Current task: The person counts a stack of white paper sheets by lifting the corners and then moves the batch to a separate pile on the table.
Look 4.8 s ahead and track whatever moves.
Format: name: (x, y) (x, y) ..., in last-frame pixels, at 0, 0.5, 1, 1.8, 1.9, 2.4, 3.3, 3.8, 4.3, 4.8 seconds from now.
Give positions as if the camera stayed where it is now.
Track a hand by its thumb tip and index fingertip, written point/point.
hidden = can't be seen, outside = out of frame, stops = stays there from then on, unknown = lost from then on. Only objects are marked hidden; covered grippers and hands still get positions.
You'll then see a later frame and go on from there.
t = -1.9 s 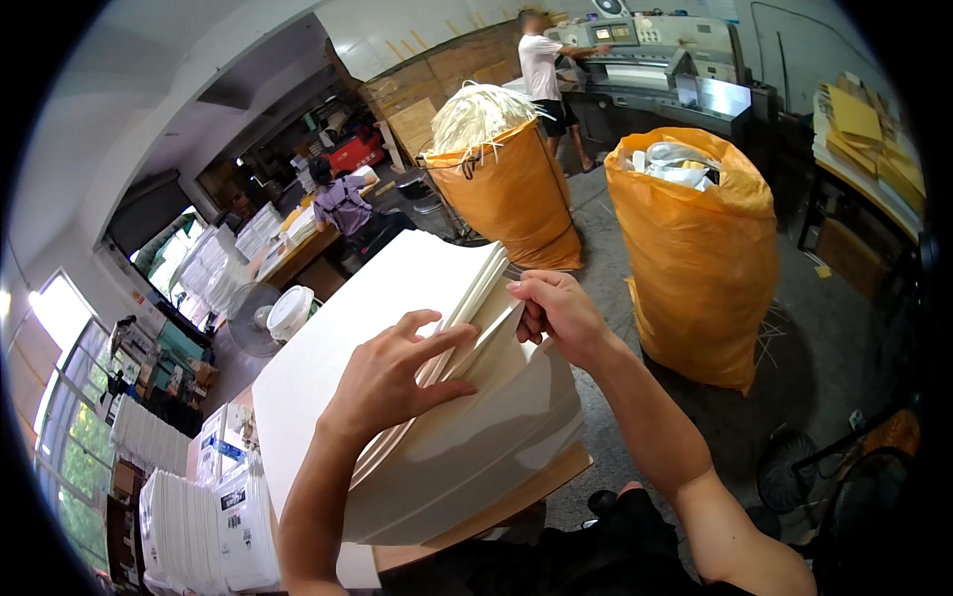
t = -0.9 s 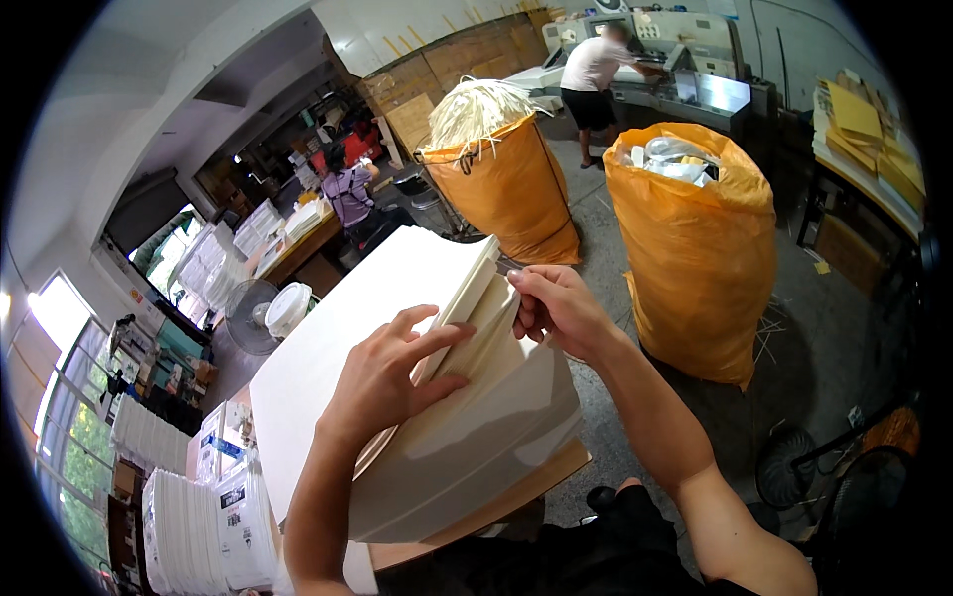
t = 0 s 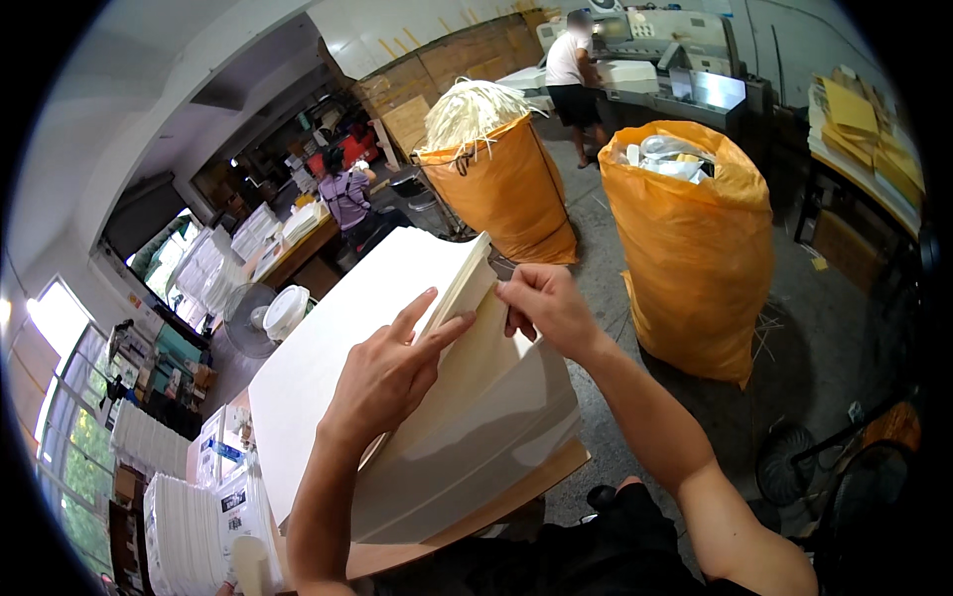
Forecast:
batch of white paper sheets: (366, 340) (368, 341) (371, 348) (396, 403) (371, 424) (329, 466) (293, 545) (306, 551) stops
left hand: (435, 362)/(461, 327) (460, 388)/(465, 333) (449, 408)/(446, 341) (319, 579)/(304, 567) (308, 569)/(323, 547) outside/(298, 580) outside (318, 589)/(316, 586) (431, 385)/(433, 356) (463, 414)/(441, 366)
right hand: (498, 282)/(511, 305) (521, 273)/(530, 297) (472, 441)/(464, 397) (497, 428)/(490, 392) (499, 428)/(491, 392) (394, 506)/(386, 439) (425, 579)/(436, 579) (590, 431)/(589, 436) (536, 324)/(573, 333) (494, 282)/(514, 301)

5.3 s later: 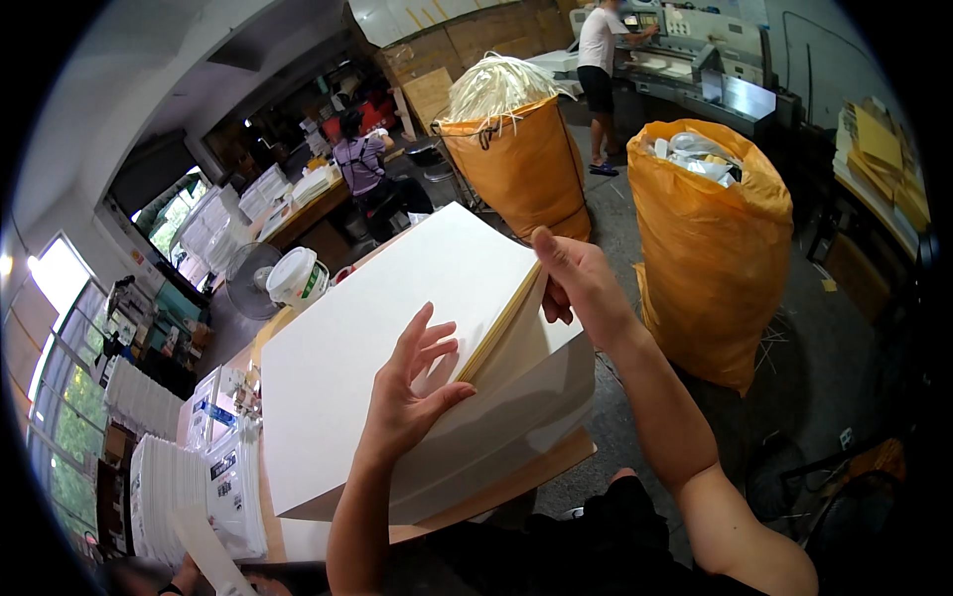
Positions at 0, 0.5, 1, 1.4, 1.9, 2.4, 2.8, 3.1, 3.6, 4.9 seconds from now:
left hand: (484, 394)/(431, 305) (474, 385)/(469, 349) (466, 380)/(461, 338) (480, 392)/(475, 336) (478, 389)/(481, 338) (480, 396)/(492, 342) (476, 376)/(465, 310) (462, 351)/(497, 311) (489, 389)/(496, 337) (472, 366)/(490, 316)
right hand: (540, 232)/(550, 286) (531, 249)/(551, 277) (535, 240)/(550, 286) (535, 248)/(551, 280) (535, 248)/(548, 280) (511, 409)/(508, 362) (570, 310)/(587, 320) (532, 278)/(559, 296) (542, 260)/(559, 287) (543, 265)/(556, 295)

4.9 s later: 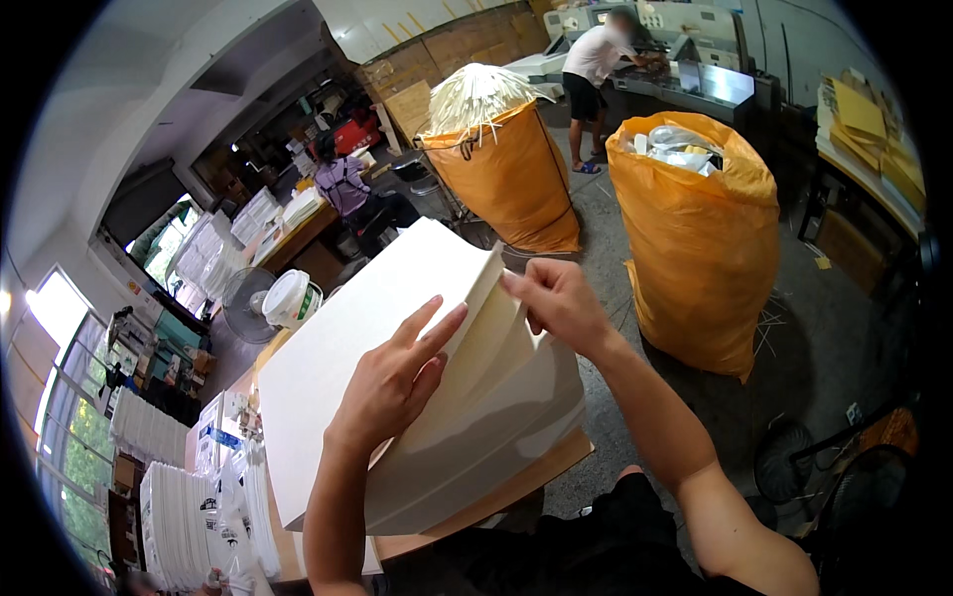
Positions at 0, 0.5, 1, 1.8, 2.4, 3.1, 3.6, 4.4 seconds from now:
left hand: (453, 375)/(466, 326) (458, 382)/(470, 333) (464, 391)/(473, 339) (469, 371)/(455, 301) (463, 356)/(478, 335) (458, 370)/(478, 329) (474, 385)/(477, 336) (468, 378)/(483, 331)
right hand: (513, 273)/(529, 301) (522, 266)/(537, 294) (521, 269)/(537, 292) (541, 331)/(554, 327) (512, 280)/(531, 301) (520, 276)/(539, 303) stops

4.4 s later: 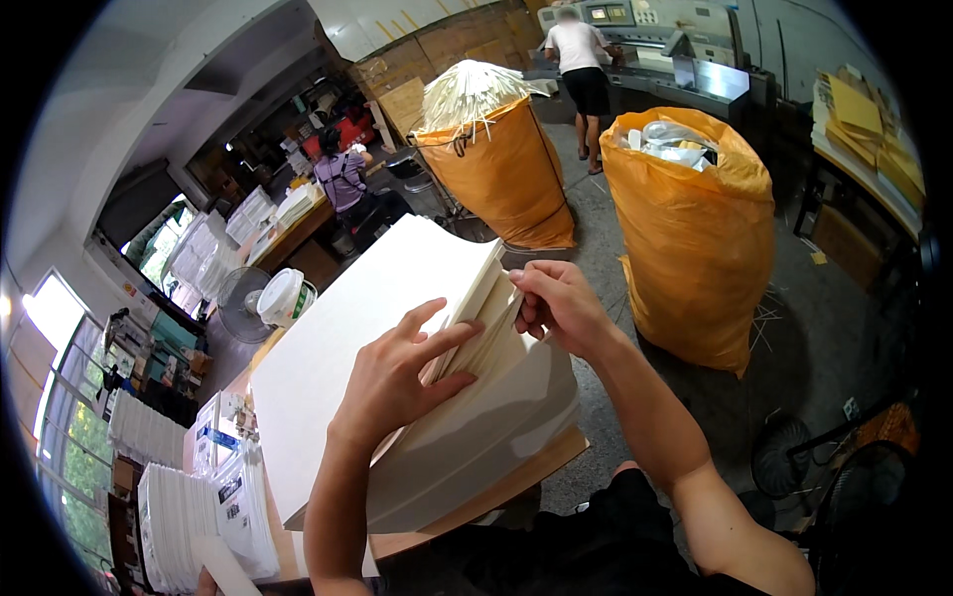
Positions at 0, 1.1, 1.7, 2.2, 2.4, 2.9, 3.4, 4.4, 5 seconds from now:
left hand: (460, 375)/(474, 328) (474, 377)/(492, 317) (464, 356)/(458, 289) (461, 367)/(471, 328) (471, 382)/(474, 329) (454, 350)/(480, 321) (469, 379)/(479, 324) (472, 385)/(482, 330) (466, 375)/(480, 328)
right hand: (513, 270)/(528, 296) (508, 383)/(496, 353) (529, 313)/(555, 317) (505, 273)/(528, 298) (509, 272)/(531, 297) (507, 284)/(523, 307) (518, 269)/(530, 300) stops

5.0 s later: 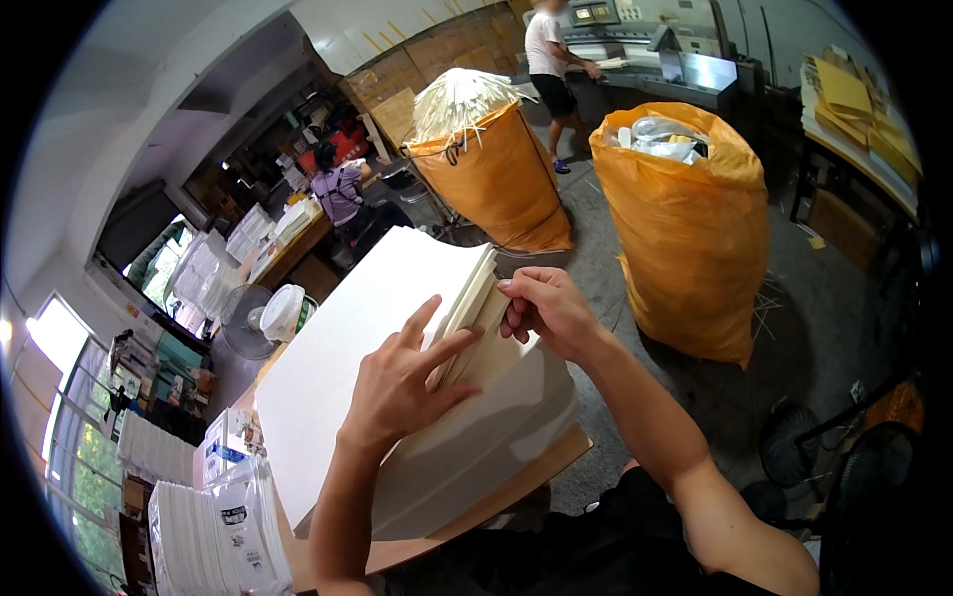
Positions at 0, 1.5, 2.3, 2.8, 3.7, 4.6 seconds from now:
batch of white paper sheets: (368, 349) (350, 363) (346, 439) (256, 525) (358, 549) (308, 546)
left hand: (462, 379)/(473, 333) (309, 491)/(280, 476) (350, 516)/(366, 491) outside outside (411, 400)/(403, 350)
right hand: (503, 279)/(517, 302) (453, 437)/(478, 383) (507, 436)/(497, 378) (326, 536)/(324, 515) (461, 581)/(468, 581) (564, 311)/(587, 327)

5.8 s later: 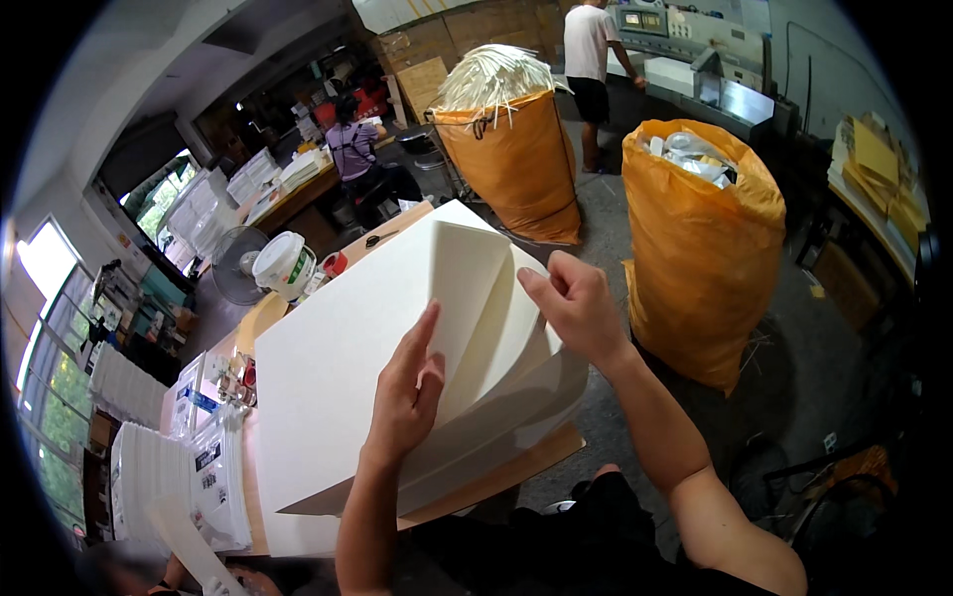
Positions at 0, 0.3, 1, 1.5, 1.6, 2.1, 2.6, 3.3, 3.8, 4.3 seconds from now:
left hand: (438, 358)/(445, 319) (480, 394)/(472, 343) (481, 394)/(478, 336) (473, 380)/(479, 345) (481, 389)/(482, 343) (482, 400)/(508, 354) (486, 371)/(475, 320) (475, 353)/(499, 325) (490, 385)/(496, 335) (468, 355)/(501, 323)
right hand: (531, 268)/(550, 296) (541, 253)/(553, 285) (538, 252)/(553, 281) (538, 254)/(556, 278) (538, 253)/(556, 280) (512, 409)/(513, 375) (577, 324)/(603, 332) (547, 269)/(563, 294) (549, 267)/(565, 293) (540, 273)/(563, 305)

